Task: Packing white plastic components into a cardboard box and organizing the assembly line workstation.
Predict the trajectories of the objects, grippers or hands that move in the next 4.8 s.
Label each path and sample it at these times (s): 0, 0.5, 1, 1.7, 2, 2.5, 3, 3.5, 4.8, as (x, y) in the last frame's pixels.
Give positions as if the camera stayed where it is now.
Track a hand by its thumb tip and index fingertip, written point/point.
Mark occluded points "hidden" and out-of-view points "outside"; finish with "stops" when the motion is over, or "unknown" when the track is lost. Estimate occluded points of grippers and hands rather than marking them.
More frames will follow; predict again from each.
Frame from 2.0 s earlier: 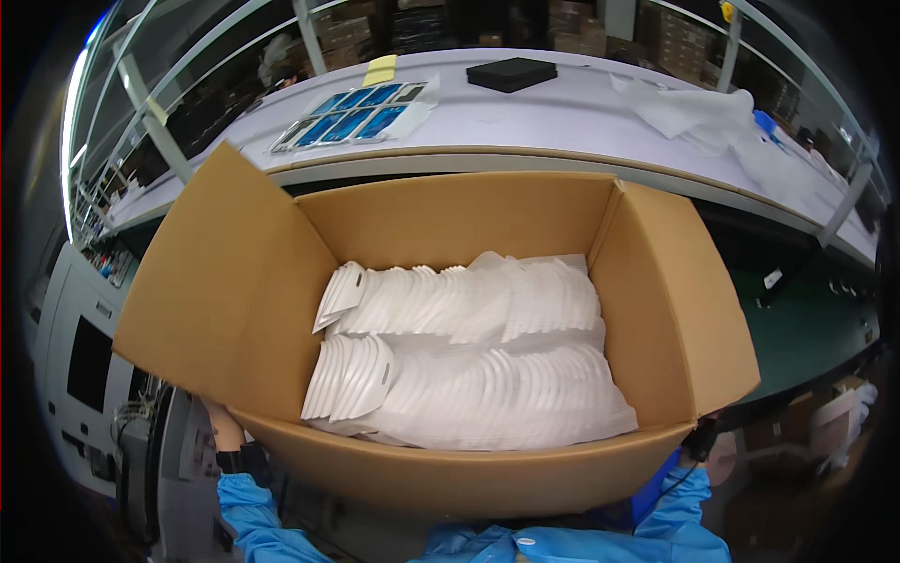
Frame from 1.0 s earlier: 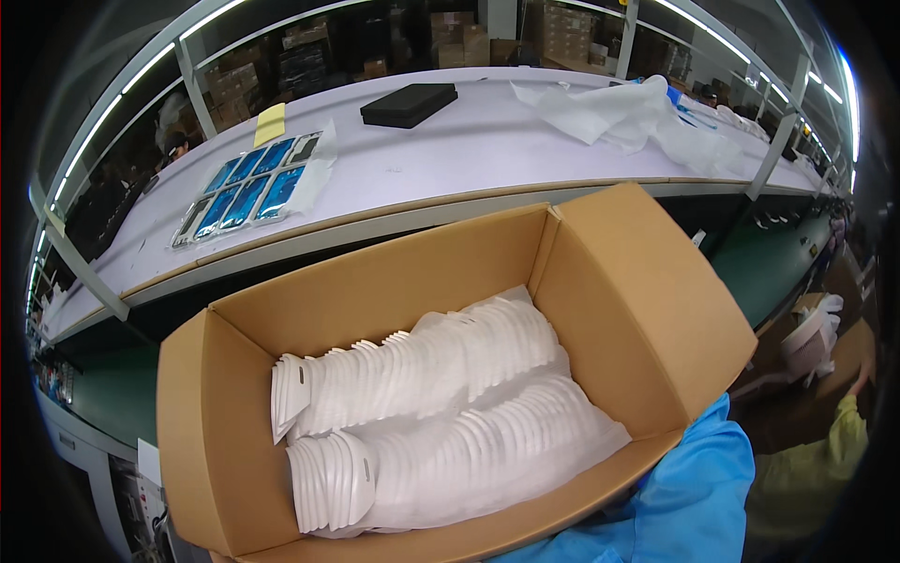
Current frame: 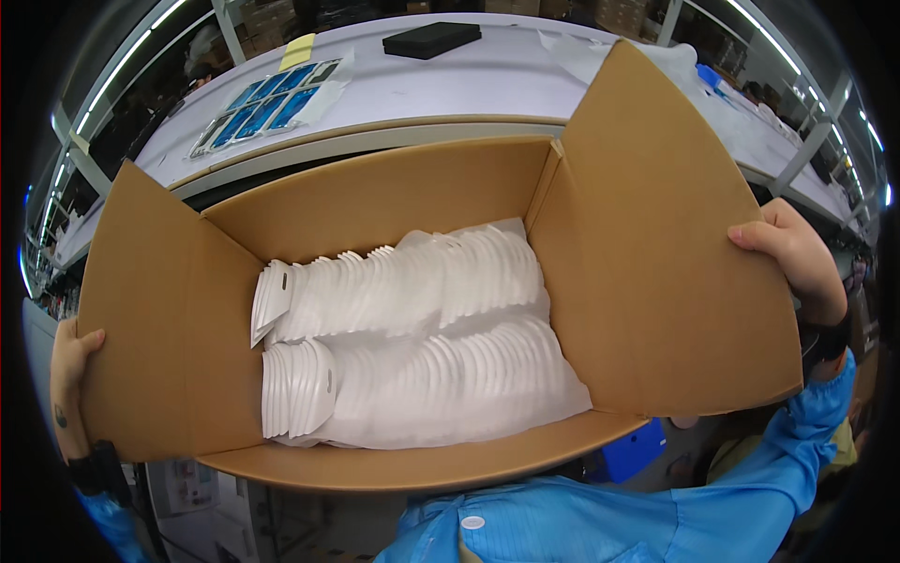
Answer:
open cardboard box: (415, 317) (397, 353) (378, 402) (377, 428) (378, 403) (395, 373) (390, 375) (412, 377) (392, 407)
blue plastic stool: (629, 450) (629, 450) (629, 450) (629, 450) (629, 450) (629, 450) (629, 450) (629, 450) (571, 368)
left hand: (101, 334)/(108, 326) (115, 352)/(121, 342) (135, 375)/(140, 363) (215, 394)/(216, 388) (249, 377)/(249, 371) (293, 367)/(292, 361) (283, 377)/(282, 372) (430, 422)/(415, 401) (480, 440)/(481, 432)
right hand: (736, 228)/(735, 261) (734, 320)/(733, 347) (657, 453)/(659, 463) (547, 416)/(568, 427) (521, 410)/(535, 419) (490, 393)/(501, 399) (490, 402)/(502, 410) (516, 412)/(530, 409) (595, 406)/(610, 403)

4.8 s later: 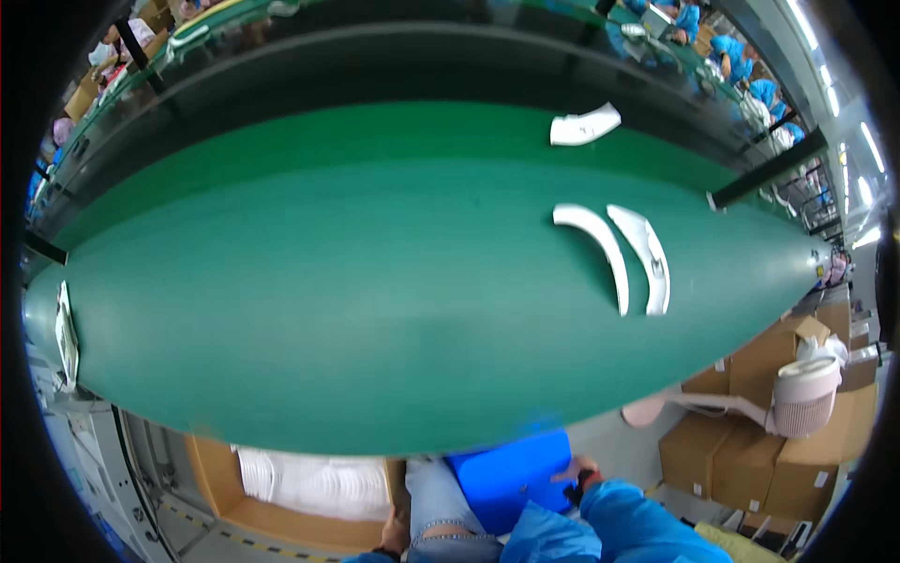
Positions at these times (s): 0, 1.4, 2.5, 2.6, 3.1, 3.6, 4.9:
open cardboard box: (302, 490) (344, 513) stops
curved white plastic shell: (585, 127) (585, 127) (592, 294) (583, 304) (588, 323) (586, 329) (600, 361)
curved white plastic shell: (602, 242) (602, 242) (499, 369) (539, 359) (571, 325) (553, 336) (584, 358)
left hand: (411, 518)/(411, 506) (529, 312)/(529, 288) (472, 396)/(464, 387) (527, 390)/(521, 380) (567, 372)/(566, 355) (561, 368)/(564, 347) (533, 336)/(535, 317)
right hand: (552, 478)/(572, 465) (623, 449)/(597, 433) (602, 332)/(607, 307) (593, 343)/(600, 311) (583, 373)/(589, 337) (582, 365)/(591, 326) (618, 375)/(592, 365)

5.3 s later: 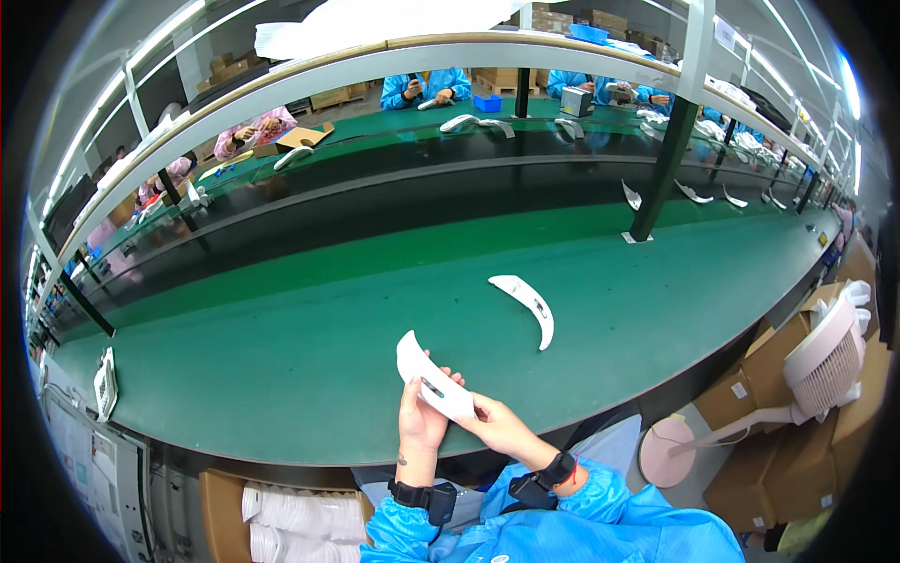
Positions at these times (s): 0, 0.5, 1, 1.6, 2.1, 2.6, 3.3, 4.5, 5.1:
curved white plastic shell: (432, 383) (432, 389) (453, 400) (451, 406) (471, 414) (457, 402) (462, 394) (456, 398) (453, 403)
curved white plastic shell: (430, 386) (435, 391) (455, 402) (454, 407) (468, 416) (451, 408) (460, 404) stops
curved white plastic shell: (530, 303) (526, 299) (478, 400) (467, 406) (480, 414) (459, 405) (466, 398) stops
curved white plastic shell: (631, 196) (631, 196) (631, 196) (631, 196) (631, 196) (631, 196) (565, 202) (517, 244) (446, 422)
left hand: (412, 376)/(426, 354) (418, 374)/(430, 355) (428, 375)/(461, 364) (468, 406)/(477, 378) (490, 416)/(499, 397) (465, 402)/(471, 386) (471, 393)/(477, 381) (457, 381)/(465, 370) (469, 384)/(466, 367)
right hand: (456, 413)/(448, 396) (550, 315)/(548, 304) (474, 378)/(475, 386) (467, 361)/(456, 345) (464, 349)/(451, 353) (522, 281)/(521, 277) (576, 237)/(569, 226) (523, 231)/(525, 209) (460, 346)/(449, 341)

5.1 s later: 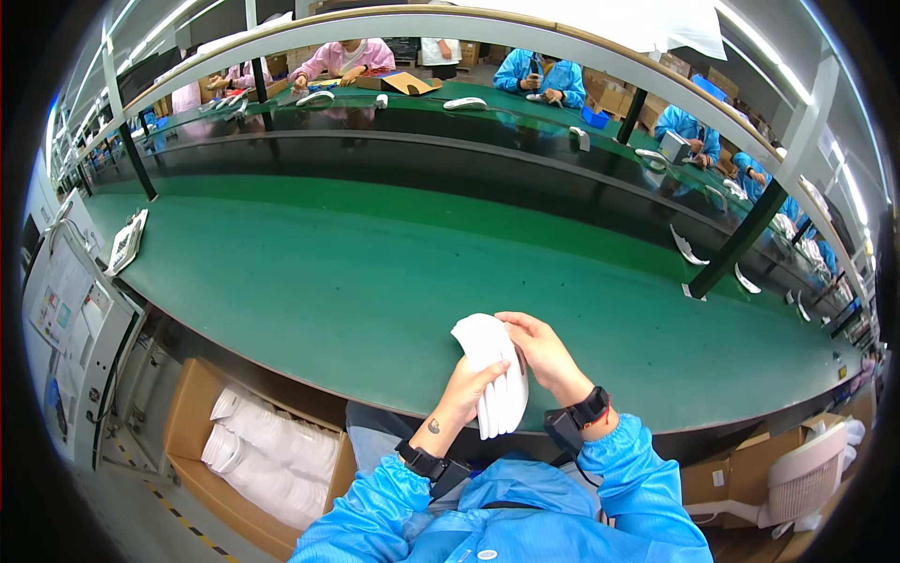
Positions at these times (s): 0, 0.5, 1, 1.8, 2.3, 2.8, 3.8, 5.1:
curved white plastic shell: (482, 373) (515, 379) (467, 312) (224, 463) (244, 464) (240, 466) hidden hidden
curved white plastic shell: (478, 374) (511, 380) (461, 312) (222, 463) (241, 463) (238, 465) hidden hidden
curved white plastic shell: (492, 372) (525, 380) (474, 307) (228, 461) (248, 463) (244, 465) hidden hidden
curved white plastic shell: (509, 374) (478, 398) (382, 328) (214, 444) (236, 445) (235, 449) hidden hidden
left hand: (503, 361)/(503, 345) (534, 364)/(538, 349) (485, 334)/(446, 307) (241, 467)/(223, 455) (255, 471)/(245, 457) (254, 474)/(240, 459) (255, 415)/(237, 395) (238, 527)/(249, 533)
right hand: (508, 323)/(497, 315) (536, 323)/(514, 327) (501, 283)/(476, 277) (254, 370)/(224, 337) (265, 358)/(237, 343) (263, 356)/(233, 341) (265, 361)/(241, 353) (228, 373)/(211, 348)

